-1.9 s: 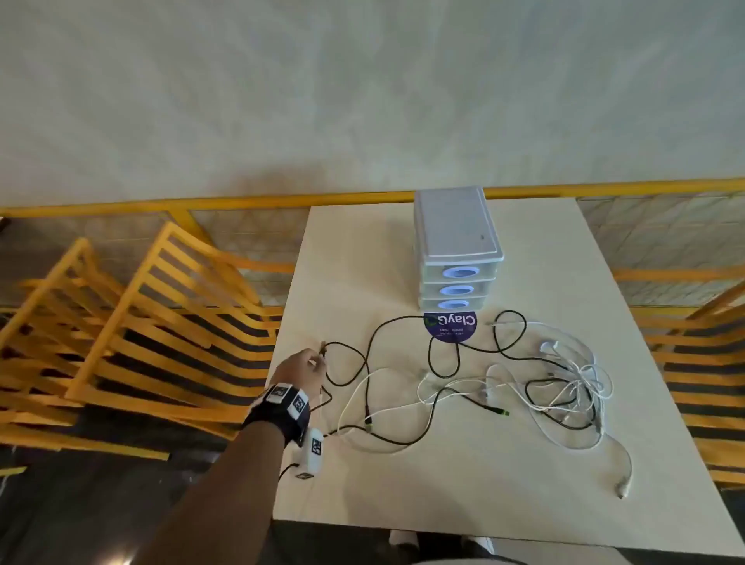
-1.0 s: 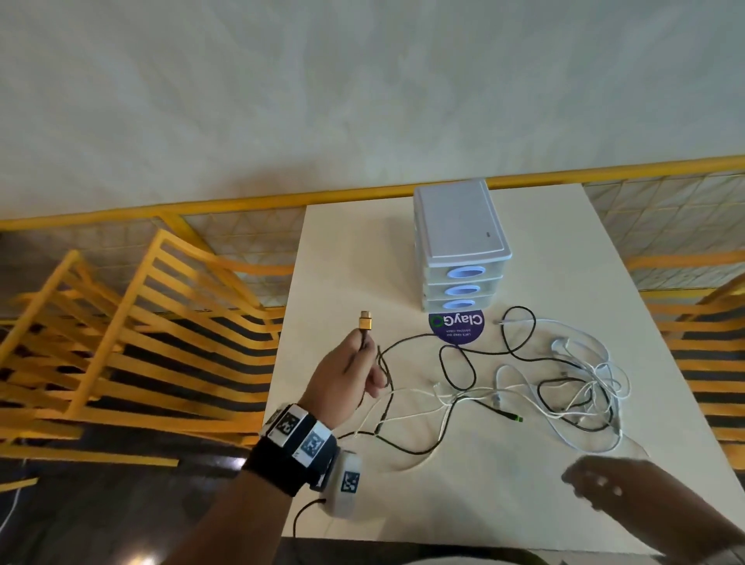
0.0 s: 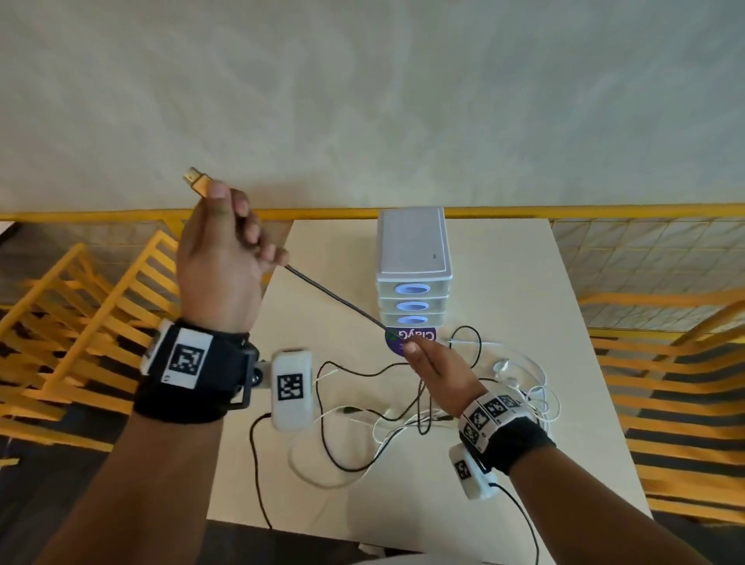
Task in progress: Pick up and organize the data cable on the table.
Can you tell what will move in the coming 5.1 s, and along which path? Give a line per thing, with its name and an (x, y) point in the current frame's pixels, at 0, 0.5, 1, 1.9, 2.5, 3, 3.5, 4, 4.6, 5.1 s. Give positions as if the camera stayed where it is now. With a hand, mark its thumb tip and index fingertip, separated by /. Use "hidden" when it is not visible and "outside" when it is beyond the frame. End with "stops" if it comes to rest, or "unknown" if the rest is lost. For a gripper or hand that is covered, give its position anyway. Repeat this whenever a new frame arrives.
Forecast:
black cable with gold plugs: (349, 305) (376, 306) (341, 273) (356, 274) (408, 369) (376, 301) (352, 277) (387, 287) (428, 350) (412, 306)
left hand: (216, 186)/(247, 215) (356, 295)/(370, 291) (281, 222)/(285, 242) (243, 222)/(260, 241) (389, 296)/(383, 315) (330, 265)/(332, 275) (244, 217)/(264, 236) (314, 267)/(314, 272) (431, 328)/(416, 348) (375, 270)/(372, 296)
right hand: (410, 342)/(416, 367) (389, 315)/(389, 339) (393, 315)/(399, 341) (444, 315)/(441, 338) (410, 322)/(412, 338) (450, 355)/(455, 372) (475, 354)/(479, 370) (460, 336)/(451, 348) (441, 342)/(438, 358) (475, 357)/(473, 370)

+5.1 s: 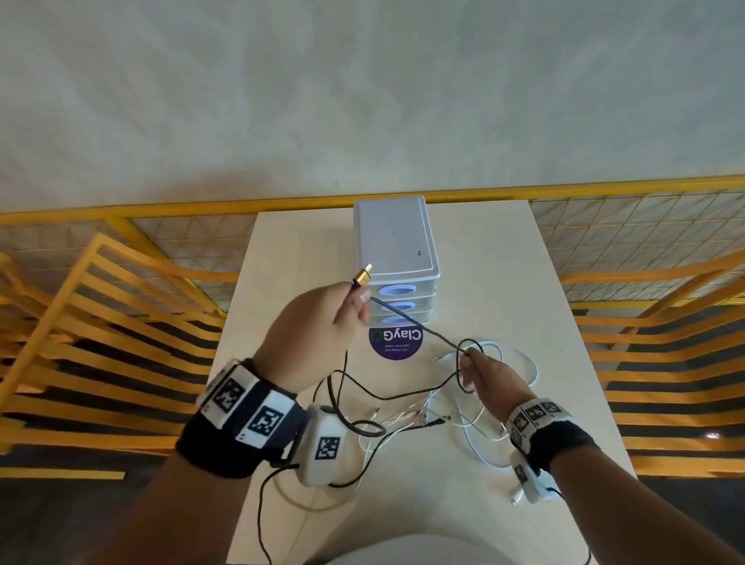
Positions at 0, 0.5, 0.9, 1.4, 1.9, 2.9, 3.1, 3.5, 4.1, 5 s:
black cable with gold plugs: (402, 316) (350, 259) (365, 249) (349, 318) (346, 368) (332, 372) (320, 378) (315, 389) (267, 408) (297, 409)
black cable with green plugs: (378, 448) (378, 448) (378, 448) (378, 448) (378, 448) (378, 448) (378, 448) (378, 448) (362, 448) (395, 464)
left hand: (362, 289)/(361, 319) (231, 206)/(260, 245) (229, 208)/(261, 253) (277, 284)/(285, 310) (302, 322)/(310, 342) (266, 304)/(288, 310) (225, 288)/(262, 301) (241, 292)/(276, 309) (355, 353)/(371, 370) (400, 338)/(423, 347)
right hand: (469, 360)/(468, 373) (476, 348)/(476, 368) (480, 341)/(471, 354) (499, 297)/(483, 308) (458, 439)/(455, 440) (455, 444)/(450, 415) (449, 410)/(460, 415) (436, 432)/(437, 420) (445, 423)/(441, 419) (414, 332)/(414, 323)

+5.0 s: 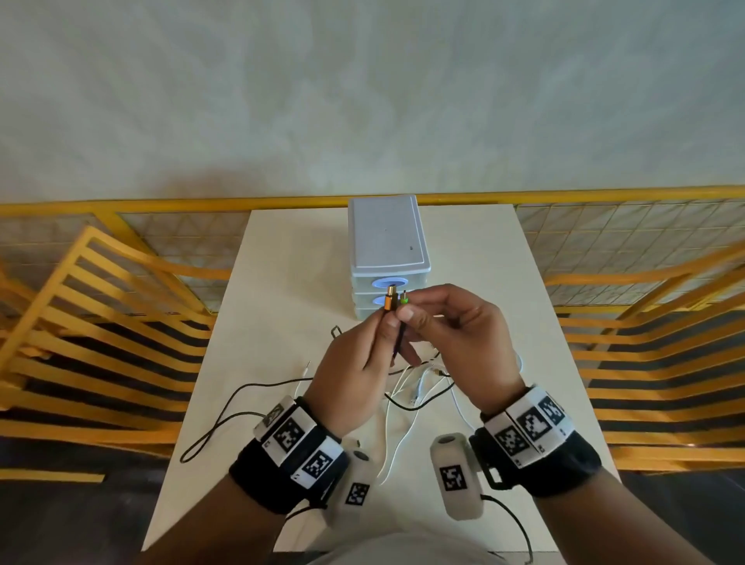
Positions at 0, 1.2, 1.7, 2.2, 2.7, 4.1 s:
black cable with gold plugs: (297, 380) (354, 264) (343, 286) (343, 276) (383, 312) (373, 256)
black cable with green plugs: (402, 373) (358, 273) (360, 300) (390, 376) (394, 320) (377, 286)
left hand: (396, 313)/(416, 324) (340, 201)/(367, 227) (232, 126)/(264, 153) (403, 295)/(400, 299) (369, 284)/(358, 304) (304, 203)/(315, 238)
right hand: (408, 309)/(407, 302) (366, 279)/(361, 316) (417, 340)/(409, 367) (403, 312)/(403, 337) (418, 323)/(418, 351) (402, 367)/(390, 339)

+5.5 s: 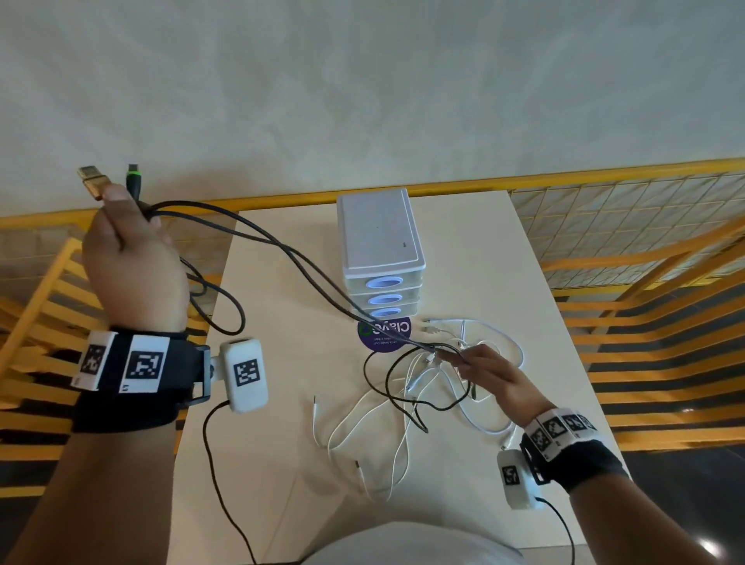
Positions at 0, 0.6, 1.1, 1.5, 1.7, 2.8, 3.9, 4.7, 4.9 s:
black cable with gold plugs: (309, 266) (323, 307) (383, 375) (401, 363) (391, 357) (339, 376) (381, 391) (346, 334) (345, 340)
black cable with green plugs: (326, 297) (346, 335) (406, 381) (436, 348) (426, 336) (356, 363) (407, 368) (404, 394) (408, 397)
short white cable: (480, 425) (480, 425) (480, 425) (480, 425) (480, 425) (480, 425) (494, 403) (453, 367) (446, 382)
left hand: (104, 184)/(166, 219) (192, 220)/(222, 240) (340, 320)/(338, 328) (276, 329)/(272, 341) (216, 326)/(216, 344) (203, 269)/(214, 284) (360, 334)/(371, 347) (451, 297)/(436, 312) (423, 290)/(431, 292)
right hand: (457, 367)/(444, 356) (454, 378)/(450, 378) (490, 294)/(506, 330) (644, 214)/(656, 265) (656, 247)/(673, 289) (505, 444)/(494, 434) (488, 433)/(490, 423) (439, 311)/(443, 314) (426, 324)/(437, 316)

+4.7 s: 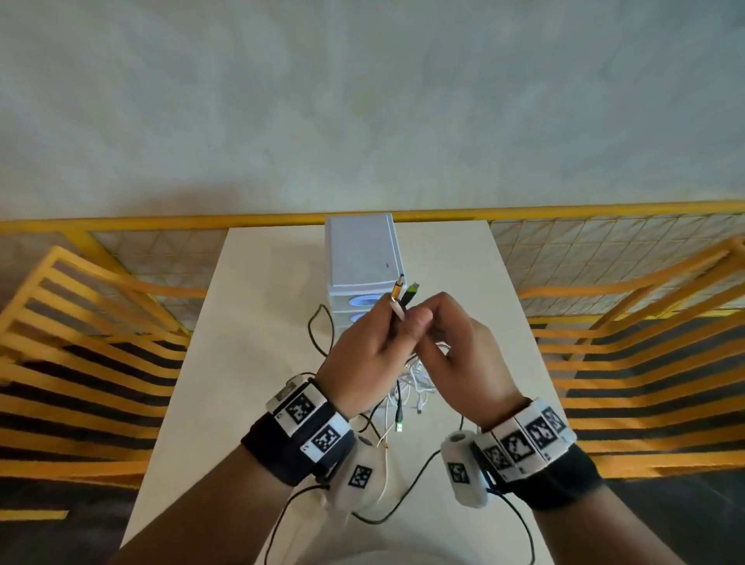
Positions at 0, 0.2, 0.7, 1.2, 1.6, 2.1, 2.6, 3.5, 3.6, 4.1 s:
black cable with gold plugs: (326, 344) (325, 350) (321, 359) (306, 360) (314, 376) (319, 378) (285, 342) (269, 375) (266, 376) (319, 389)
black cable with green plugs: (378, 402) (383, 405) (364, 404) (339, 416) (341, 409) (327, 405) (300, 353) (288, 387) (285, 388) (346, 402)
short white cable: (413, 361) (409, 376) (355, 337) (329, 324) (334, 365) (360, 409) (272, 330) (242, 360) (239, 366) (262, 413)
long white USB cable: (387, 448) (387, 448) (387, 448) (387, 448) (387, 448) (387, 448) (387, 448) (319, 440) (314, 443) (309, 393)
left hand: (424, 311)/(412, 326) (399, 304)/(408, 308) (265, 201)/(294, 231) (188, 161)/(223, 203) (227, 216)/(250, 252) (286, 236)/(303, 269) (145, 196)/(178, 228) (160, 248)/(182, 272) (165, 255)/(188, 278) (296, 298)/(297, 330)
right hand: (414, 325)/(417, 328) (402, 337)/(412, 330) (394, 373)/(397, 393) (421, 376)/(422, 391) (441, 416)/(438, 428) (320, 334)/(322, 367) (350, 380)/(356, 398) (335, 484)/(334, 472) (331, 483)/(335, 481) (369, 358)/(368, 365)

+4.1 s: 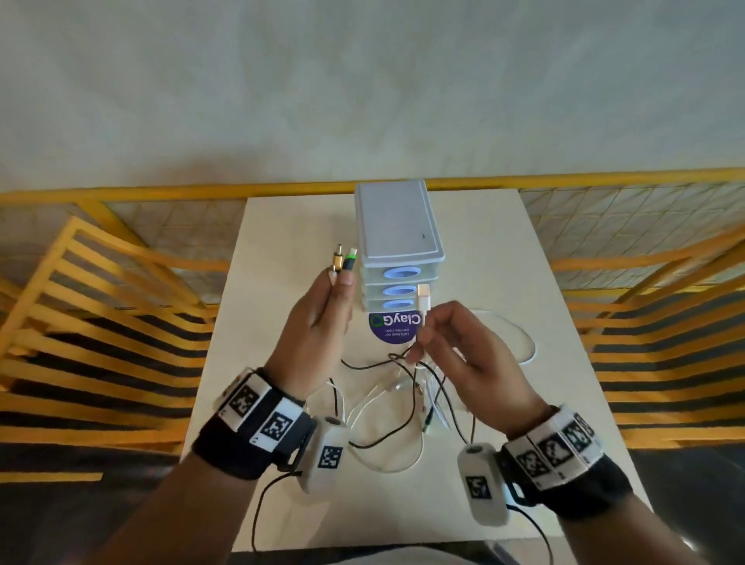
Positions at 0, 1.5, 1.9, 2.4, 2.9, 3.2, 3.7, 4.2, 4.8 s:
black cable with gold plugs: (378, 365) (361, 347) (362, 337) (377, 349) (389, 289) (385, 348) (437, 371) (432, 366) (355, 300)
black cable with green plugs: (407, 379) (387, 389) (391, 382) (430, 400) (393, 296) (424, 375) (431, 413) (426, 408) (364, 306)
short white cable: (335, 390) (336, 293) (320, 284) (391, 354) (405, 312) (405, 370) (408, 390) (401, 391) (346, 297)
long white USB cable: (419, 373) (422, 325) (412, 315) (469, 362) (445, 312) (450, 384) (496, 421) (479, 422) (391, 308)
left hand: (353, 269)/(350, 303) (197, 150)/(238, 188) (136, 101)/(188, 150) (359, 192)/(380, 240) (387, 222)/(403, 250) (397, 243)/(401, 283) (439, 314)/(432, 341) (404, 302)/(431, 311) (288, 173)/(306, 186)
right hand: (426, 333)/(426, 339) (439, 355)/(444, 379) (438, 366)/(445, 383) (399, 336)/(401, 246) (395, 300)/(394, 336) (412, 315)/(394, 284) (365, 241)/(340, 244) (375, 265)/(346, 220) (389, 321)/(399, 350)

